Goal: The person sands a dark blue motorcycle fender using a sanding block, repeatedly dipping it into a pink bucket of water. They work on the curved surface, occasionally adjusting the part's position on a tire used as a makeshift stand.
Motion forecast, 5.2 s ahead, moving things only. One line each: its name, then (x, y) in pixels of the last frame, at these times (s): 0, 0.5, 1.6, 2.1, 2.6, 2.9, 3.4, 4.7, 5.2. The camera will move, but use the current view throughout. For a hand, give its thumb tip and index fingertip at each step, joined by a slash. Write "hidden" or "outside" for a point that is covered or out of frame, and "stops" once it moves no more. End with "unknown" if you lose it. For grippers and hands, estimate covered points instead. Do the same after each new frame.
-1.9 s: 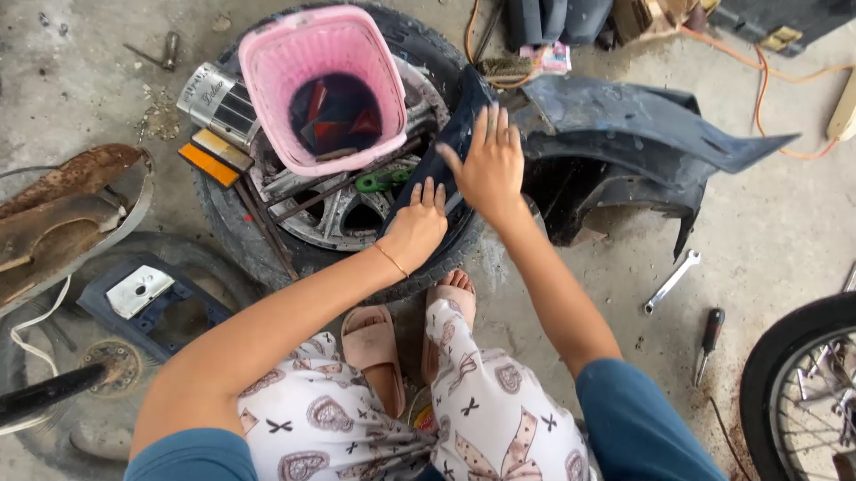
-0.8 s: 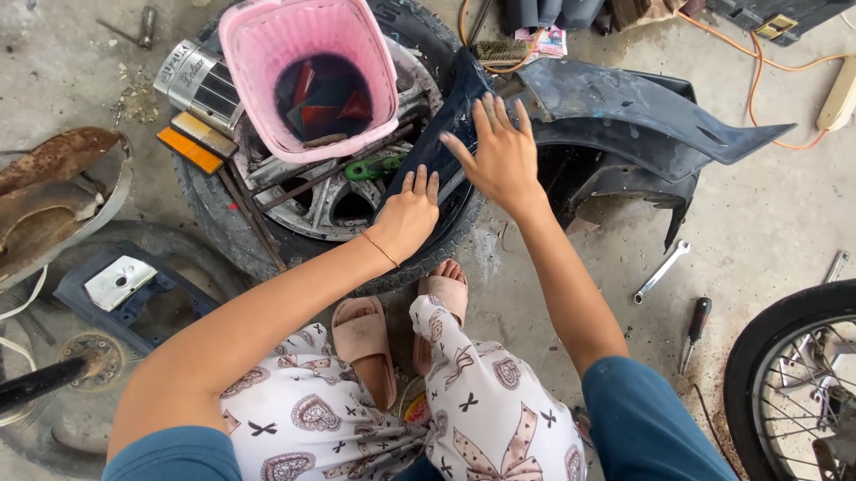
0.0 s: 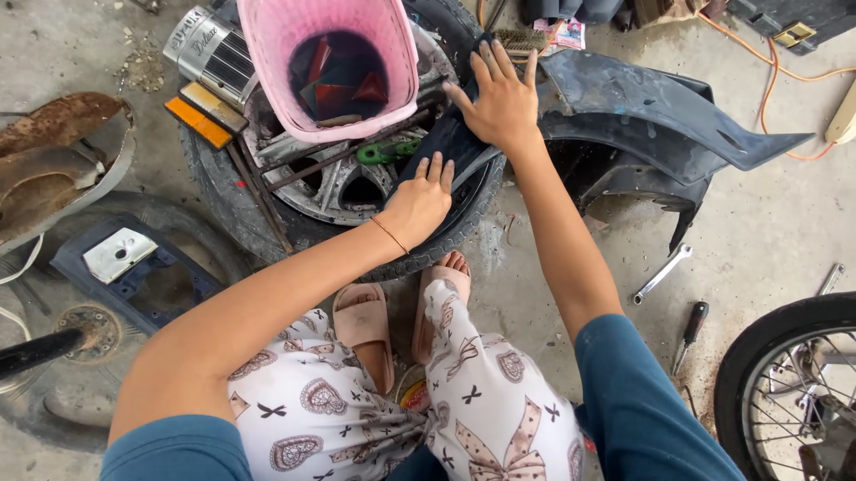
red and black sanding block: hidden hidden hidden hidden hidden (502, 132) (512, 121) (514, 121) (447, 175)
left hand: (437, 192)/(452, 161) (433, 191)/(451, 161) (405, 259)/(407, 215) (403, 252)/(410, 215) (399, 258)/(410, 222) stops
right hand: (445, 86)/(473, 52) (471, 133)/(503, 91) (481, 133)/(483, 104) (485, 142)/(483, 132) (450, 179)/(448, 186) (510, 123)/(506, 142) (528, 117)/(522, 133) (526, 119)/(511, 130) (449, 173)/(443, 184)

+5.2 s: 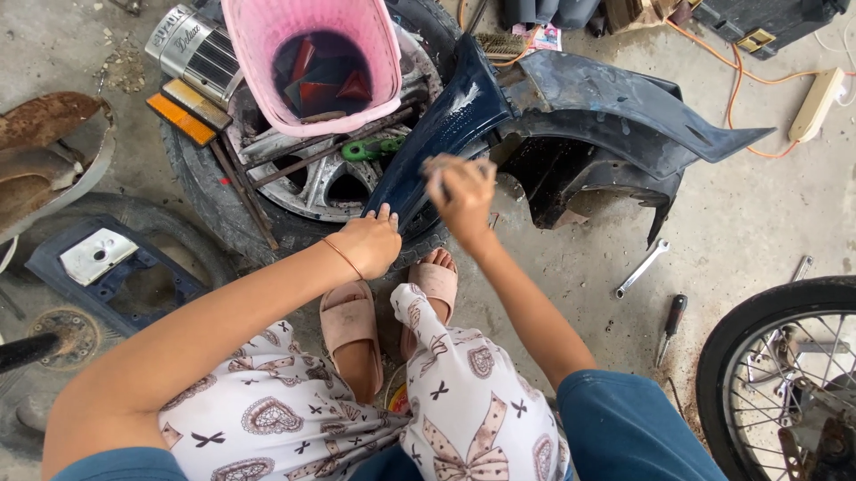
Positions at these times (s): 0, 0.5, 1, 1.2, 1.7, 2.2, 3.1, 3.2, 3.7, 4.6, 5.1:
dark blue motorcycle fender: (445, 128) (444, 131) (441, 133) (436, 132) (441, 134) (440, 131) (447, 125) (442, 134) (443, 134) (433, 138) (434, 142)
red and black sanding block: (432, 168) (486, 107) hidden hidden hidden hidden hidden hidden hidden hidden (459, 107)
left hand: (382, 251)/(393, 218) (376, 252)/(393, 219) (366, 256)/(396, 216) (368, 257)/(395, 216) (368, 260)/(397, 217) (367, 268)/(395, 218) (377, 259)/(393, 218) (384, 261)/(393, 219) (381, 272)/(377, 223) (379, 277)/(379, 242) (377, 285)/(378, 228)
right hand: (434, 167)/(428, 177) (496, 105)/(490, 113) (461, 108)/(472, 82) (420, 153)/(441, 99) (448, 85)/(470, 43) (446, 80)/(458, 45) (391, 185)/(403, 136) (399, 225)/(391, 183) (408, 228)/(395, 209) (477, 111)/(473, 99) (460, 112)/(455, 108)

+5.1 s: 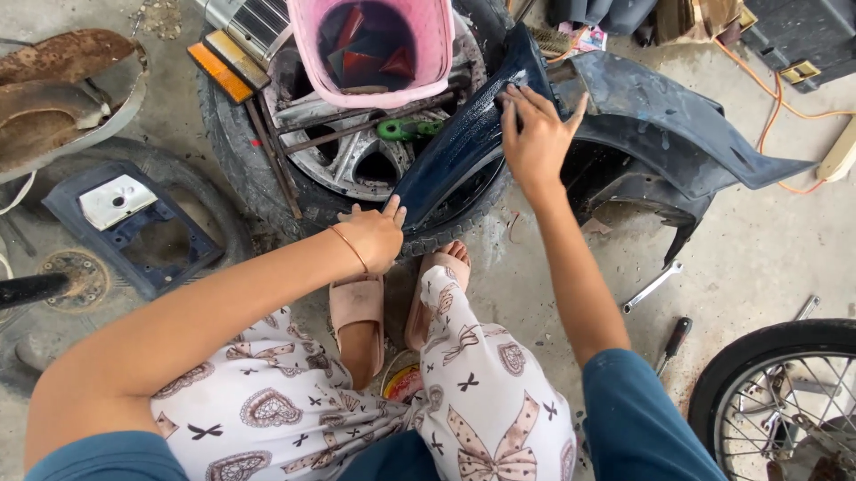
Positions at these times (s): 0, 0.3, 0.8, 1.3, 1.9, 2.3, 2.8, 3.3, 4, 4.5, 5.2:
left hand: (394, 268)/(401, 211) (391, 264)/(401, 211) (387, 262)/(398, 208) (377, 259)/(400, 214) (393, 246)/(406, 218) (366, 268)/(397, 223) (377, 257)/(405, 217) (439, 240)/(432, 200) (429, 229)/(433, 203) (424, 225)/(428, 204) (421, 223)/(426, 210)
right hand: (508, 103)/(503, 98) (420, 194)/(413, 185) (409, 192)/(406, 176) (388, 196)/(392, 176) (410, 190)/(402, 168) (492, 93)/(488, 76) (498, 83)/(495, 62) (509, 125)/(502, 101) (507, 130)/(505, 120) (506, 138)/(505, 125) (479, 150)/(492, 116)

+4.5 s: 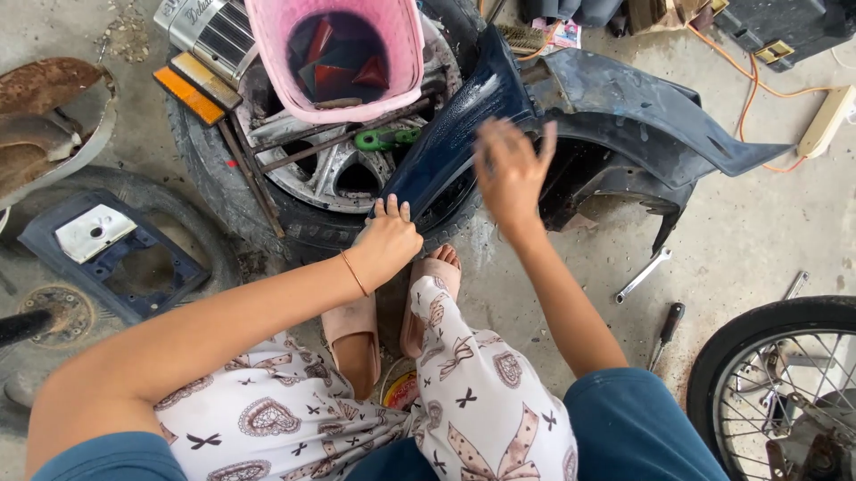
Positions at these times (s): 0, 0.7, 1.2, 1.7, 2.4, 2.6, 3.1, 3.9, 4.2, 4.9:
dark blue motorcycle fender: (456, 126) (454, 126) (450, 127) (446, 129) (449, 130) (461, 112) (460, 128) (452, 138) (454, 135) (433, 148)
red and black sanding block: hidden hidden hidden hidden hidden hidden hidden (456, 157) (391, 228) (439, 134)
left hand: (408, 232)/(411, 211) (404, 230)/(409, 217) (400, 235)/(407, 230) (399, 234)/(407, 228) (401, 227)/(407, 220) (398, 228)/(408, 210) (390, 228)/(404, 206) (384, 248)/(371, 221) (388, 245)/(355, 211) (391, 244)/(351, 204)
right hand: (481, 141)/(478, 128) (454, 156)/(465, 120) (453, 145)/(464, 100) (449, 123)/(460, 80) (457, 84)/(474, 49) (395, 180)/(406, 134) (424, 193)/(421, 175) (461, 165)/(451, 155) (396, 243)/(387, 235) (438, 139)/(434, 134)

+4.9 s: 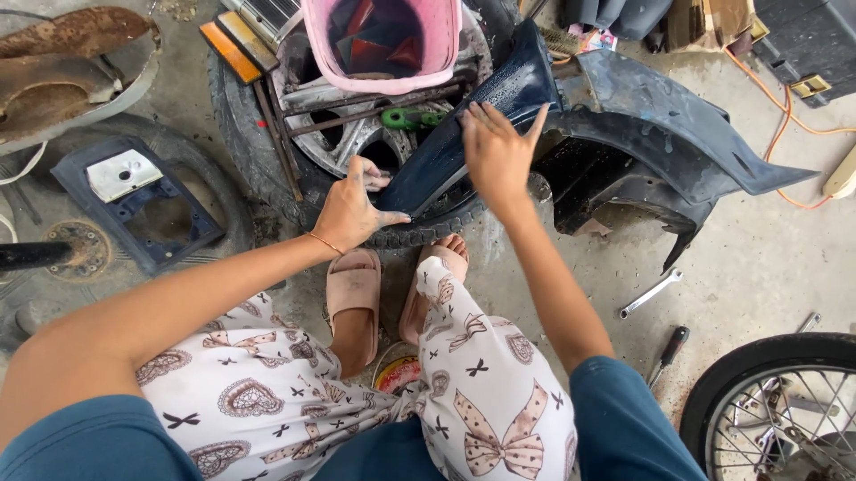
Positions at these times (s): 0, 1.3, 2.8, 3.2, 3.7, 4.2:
dark blue motorcycle fender: (461, 128) (485, 97) (492, 100) (489, 105) (490, 103) (470, 116)
left hand: (408, 219)/(375, 174) (424, 213)/(445, 187) (422, 207)/(445, 187) (422, 207)/(444, 189) (422, 209)/(444, 187) (417, 198)/(435, 186)
right hand: (467, 121)/(463, 117) (433, 152)/(454, 100) (429, 154)/(474, 129) (420, 176)/(467, 127) (441, 175)/(450, 120) (445, 121)/(472, 71)

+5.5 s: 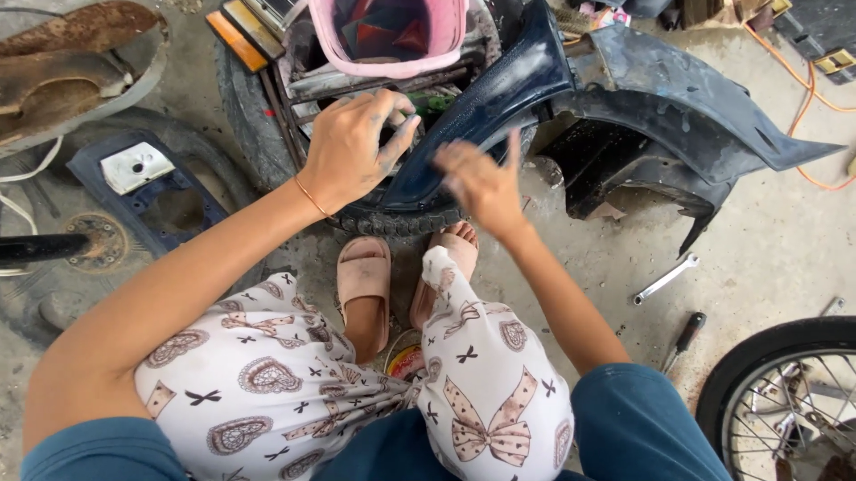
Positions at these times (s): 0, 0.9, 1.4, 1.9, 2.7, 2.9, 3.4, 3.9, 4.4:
dark blue motorcycle fender: (479, 111) (500, 88) (510, 75) (506, 71) (493, 81) (487, 89) (490, 87) (492, 80) (484, 87)
red and black sanding block: hidden (470, 150) (453, 135) (435, 146) (454, 127) (403, 171) (441, 140) (462, 119) (436, 139)
left hand: (415, 118)/(408, 113) (444, 172)/(458, 144) (444, 155)/(452, 144) (441, 196)/(447, 156) (467, 176)/(466, 135) (414, 219)/(415, 180) (447, 186)/(447, 149) (476, 173)/(471, 125) (440, 192)/(445, 148)
right hand: (443, 178)/(435, 160) (502, 119)/(500, 110) (519, 95)/(512, 91) (514, 88)/(506, 83) stops

